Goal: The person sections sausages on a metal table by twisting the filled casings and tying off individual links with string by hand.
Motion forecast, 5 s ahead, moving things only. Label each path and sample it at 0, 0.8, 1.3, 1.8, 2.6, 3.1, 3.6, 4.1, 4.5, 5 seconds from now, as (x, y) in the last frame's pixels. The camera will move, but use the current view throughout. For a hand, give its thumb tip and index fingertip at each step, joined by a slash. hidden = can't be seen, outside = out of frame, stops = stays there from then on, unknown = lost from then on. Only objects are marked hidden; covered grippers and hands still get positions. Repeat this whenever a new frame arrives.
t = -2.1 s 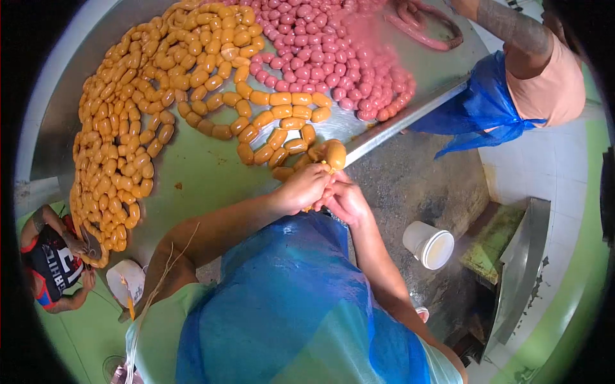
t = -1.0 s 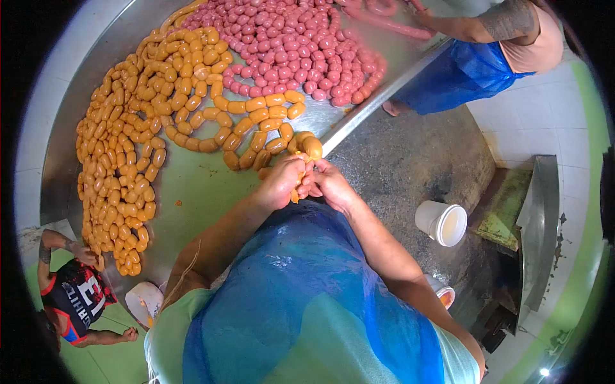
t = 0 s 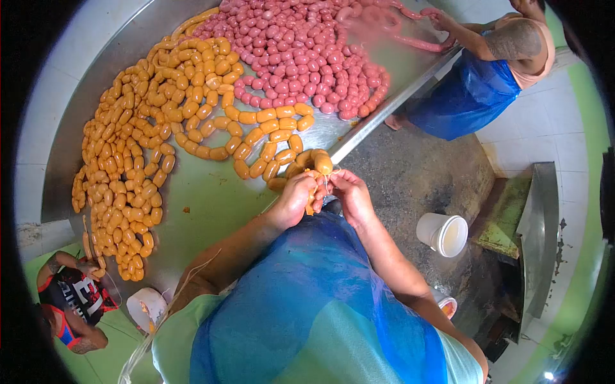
linked orange sausage chain: (281, 147) (275, 146) (275, 145) (269, 139) (260, 143) stops
long unlinked orange sausage: (192, 23) (192, 23) (192, 23) (192, 23) (192, 23) (176, 33) (157, 47) (153, 173) (150, 161) (144, 133)
piece of tying string: (332, 174) (329, 164) (330, 162) (350, 175) (330, 131) (308, 143) (313, 136) (313, 142) stops
left hand: (316, 184)/(319, 185) (310, 178)/(312, 177) (309, 179)/(312, 178) (279, 173)/(277, 178) (277, 63)/(276, 65) (175, 39)/(159, 42) (148, 67)/(144, 60) (150, 234)/(139, 232) (172, 84)/(159, 93) (155, 96)/(145, 100)
right hand: (332, 176)/(327, 176) (330, 184)/(335, 170) (337, 176)/(345, 161) (401, 171)/(402, 171) (335, 133)/(335, 137) (324, 125)/(326, 125) stops

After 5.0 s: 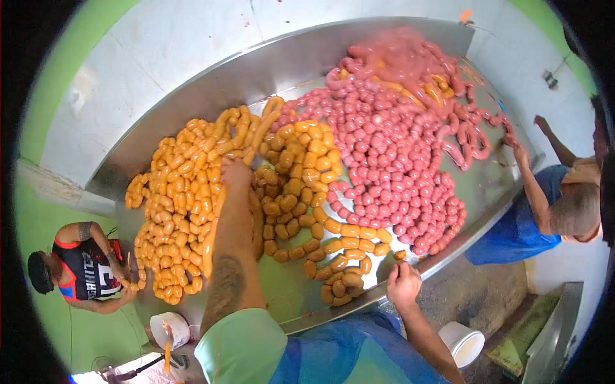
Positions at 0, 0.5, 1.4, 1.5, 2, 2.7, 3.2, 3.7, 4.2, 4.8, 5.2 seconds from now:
linked orange sausage chain: (341, 261) (341, 261) (341, 261) (341, 261) (341, 261) (341, 261) (341, 261) (334, 256) (351, 256) (363, 262) (378, 284)
long unlinked orange sausage: (226, 192) (257, 219) (219, 298) (217, 290) (243, 274) (237, 310) (238, 311) (246, 306) (262, 302) (292, 295) (315, 320)
piece of tying string: (384, 279) (386, 280) hidden hidden hidden (338, 301) (337, 289) (353, 290) (416, 301) (408, 316) (409, 327)
left hand: (246, 161)/(234, 159) (259, 190)/(258, 183) (263, 173)/(270, 172) (265, 169)/(266, 171) (307, 207)/(310, 215) (348, 306)/(346, 300) (349, 296)/(351, 295) (328, 300)/(326, 312) (391, 285)/(392, 288) (369, 304)/(361, 298) (390, 326)/(383, 328)
right hand: (397, 267)/(399, 267) (399, 269)/(402, 268) (396, 269)/(399, 267) (397, 270)/(399, 268) (415, 261)/(409, 263) (362, 304)/(356, 298) (353, 288)/(348, 284) (371, 281)/(366, 283) (466, 296)/(459, 298) (447, 321)/(444, 321) (449, 319)/(454, 312)

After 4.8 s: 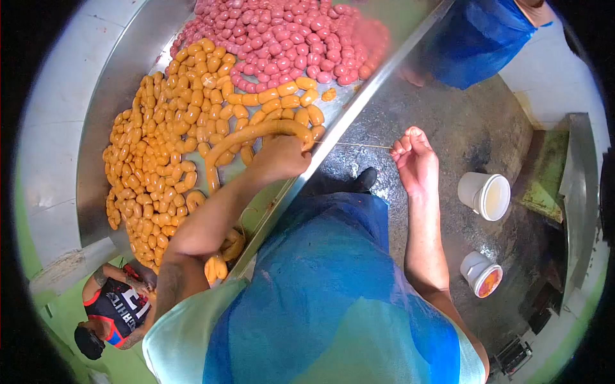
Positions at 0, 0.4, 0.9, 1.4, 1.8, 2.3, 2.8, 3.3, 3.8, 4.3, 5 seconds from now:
linked orange sausage chain: (277, 115) (281, 119) (276, 129) (278, 125) (276, 123) (279, 125) (276, 126) (279, 124) (279, 126) (280, 119) (280, 119)
long unlinked orange sausage: (213, 182) (221, 190) (210, 216) (211, 211) (209, 212) (213, 213) (212, 212) (212, 212) (212, 215) (208, 233) (208, 233)
orange-handled knife: (190, 320) (190, 320) (190, 320) (190, 320) (190, 320) (190, 320) (190, 320) (190, 320) (190, 320) (190, 320) (175, 325)
piece of tying string: (356, 145) (354, 152) (321, 168) (320, 161) (317, 155) (331, 155) (316, 162) (324, 159) (341, 157) hidden hidden
left hand: (308, 155)/(299, 154) (335, 164)/(332, 173) (320, 177)/(317, 178) (321, 170)/(321, 181) (314, 162)/(308, 171) (328, 170)/(326, 180) (315, 174)/(309, 184) (319, 168)/(322, 176) (318, 174)/(315, 179) (166, 228)/(156, 223) (162, 336)/(162, 336)
right hand: (416, 132)/(410, 133) (408, 121)/(410, 110) (307, 183)/(299, 183) (320, 167)/(311, 168) (325, 156)/(318, 154) (397, 108)/(395, 97) (340, 148)/(333, 147) (340, 165)/(331, 152) (378, 131)/(373, 134) (438, 136)/(435, 137) (367, 77)/(360, 84)

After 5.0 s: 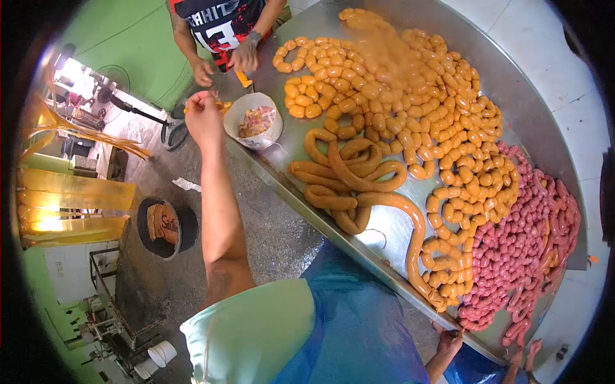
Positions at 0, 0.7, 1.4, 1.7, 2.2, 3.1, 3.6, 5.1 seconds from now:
linked orange sausage chain: (449, 261) (449, 261) (449, 261) (449, 261) (453, 271) (445, 271) (445, 271) (461, 285)
long unlinked orange sausage: (357, 187) (357, 187) (357, 187) (357, 187) (363, 192) (346, 176) (346, 176) (365, 193)
orange-handled knife: (221, 107) (244, 83) (434, 302) (453, 336) (446, 326) (363, 180) (249, 129) (246, 157)
left hand: (210, 94)/(209, 93) (245, 83)/(239, 85) (434, 280)/(447, 281) (435, 306)/(447, 305) (433, 314)/(426, 309) (373, 205)/(377, 204) (249, 126)/(241, 120) (421, 330)/(412, 330)
right hand: (463, 327)/(458, 319) (466, 327)/(460, 319) (461, 306)/(452, 294) (441, 347)/(445, 338) (433, 346)/(445, 336) (375, 248)/(402, 211) (409, 322)/(409, 309) (439, 332)/(436, 314)

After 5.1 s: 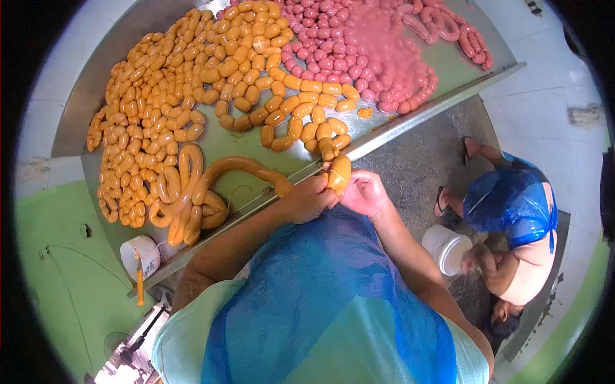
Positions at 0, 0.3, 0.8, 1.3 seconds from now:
piece of tying string: (338, 176) (339, 174) (353, 172) (353, 172)
left hand: (336, 192)/(331, 203) (340, 195)/(341, 204) (349, 188)/(354, 195) (356, 186)/(359, 195)
right hand: (352, 170)/(322, 167) (340, 183)/(331, 179) (358, 171)/(339, 169) (356, 167)/(333, 167)

